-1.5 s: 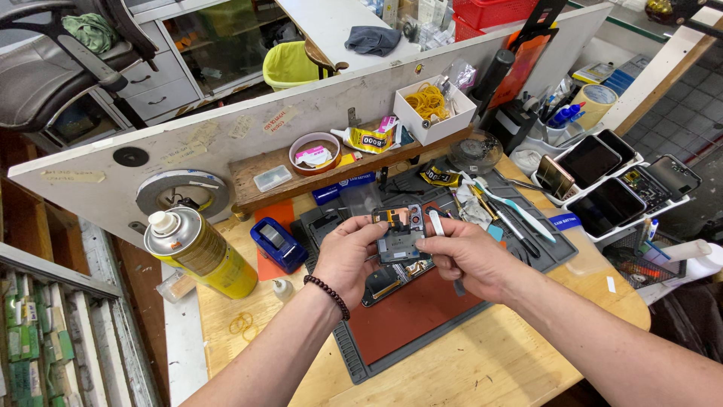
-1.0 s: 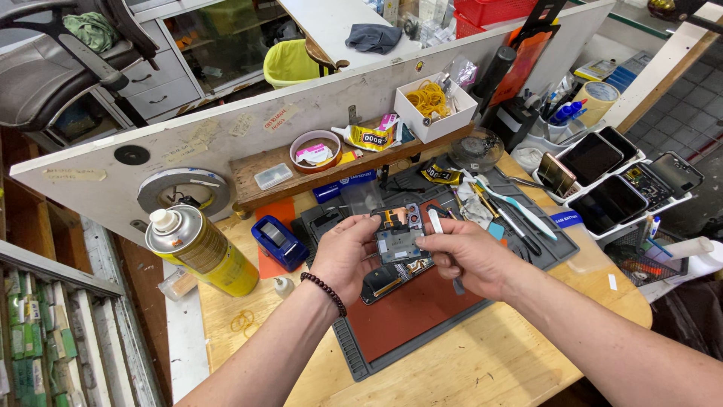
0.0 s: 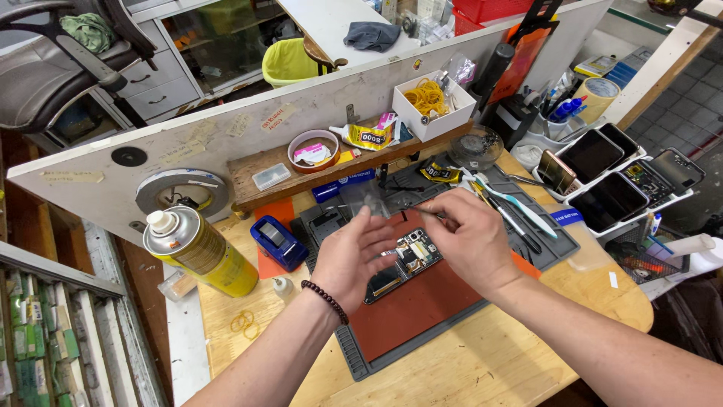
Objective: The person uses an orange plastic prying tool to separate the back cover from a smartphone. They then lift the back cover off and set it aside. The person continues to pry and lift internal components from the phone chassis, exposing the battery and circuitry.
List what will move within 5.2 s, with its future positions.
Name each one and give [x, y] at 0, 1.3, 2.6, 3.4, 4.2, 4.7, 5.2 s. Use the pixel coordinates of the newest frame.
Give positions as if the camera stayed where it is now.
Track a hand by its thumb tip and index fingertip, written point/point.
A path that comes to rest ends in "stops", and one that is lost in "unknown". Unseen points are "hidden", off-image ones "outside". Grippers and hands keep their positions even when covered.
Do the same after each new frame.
dark phone back cover: [420, 210] [398, 221] [331, 225] stops
opened smartphone chassis: [401, 263] [401, 263] [401, 263] [403, 249] stops
flat silver pry tool: hidden [453, 229] hidden [447, 229] [457, 227] [466, 225] [470, 226]
left hand: [364, 211]/[383, 222] [371, 242]/[372, 242] [349, 251]/[335, 238] [395, 285]/[367, 251] [394, 286]/[370, 248] [401, 283]/[384, 252] [403, 284]/[388, 256]
right hand: [427, 219]/[426, 212] [421, 224]/[422, 221] [449, 260]/[451, 245] [440, 239]/[435, 249] [445, 232]/[440, 242] [456, 230]/[450, 240] [459, 227]/[454, 238]

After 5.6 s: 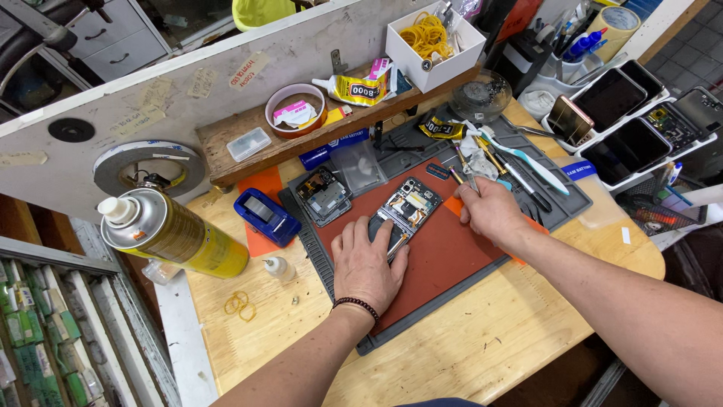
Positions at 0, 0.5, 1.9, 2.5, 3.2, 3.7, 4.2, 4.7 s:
orange plastic sheet: [488, 225] [488, 225] [505, 210] [502, 206] [504, 206] [507, 205] [504, 219] [516, 206]
left hand: [406, 250]/[388, 223] [405, 251]/[388, 224] [388, 273]/[357, 217] [385, 272]/[355, 221] [375, 263]/[351, 223] [380, 267]/[349, 237] stops
right hand: [461, 188]/[456, 200] [455, 195]/[458, 210] [460, 187]/[462, 191] [452, 214]/[460, 208] [452, 214]/[463, 210] [458, 211]/[471, 189] [468, 206]/[482, 176] [490, 182]/[507, 167]

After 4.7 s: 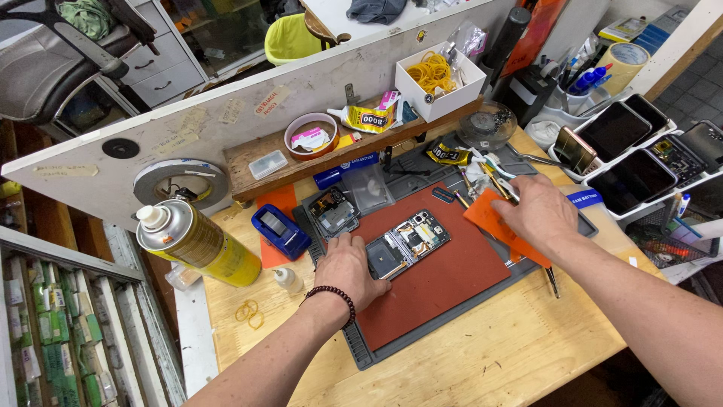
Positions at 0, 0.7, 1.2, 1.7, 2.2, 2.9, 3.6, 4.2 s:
flat silver pry tool: hidden hidden hidden [489, 185] [483, 184] [472, 182] [451, 190] [451, 186]
orange plastic sheet: [507, 228] [510, 242] [531, 240] stops
right hand: [499, 208]/[516, 193] [497, 227]/[505, 210] [502, 221]/[516, 201] [493, 202]/[495, 192] [459, 198]/[466, 192] [470, 195]/[473, 189] [439, 195]/[448, 185] [444, 190]/[449, 179]

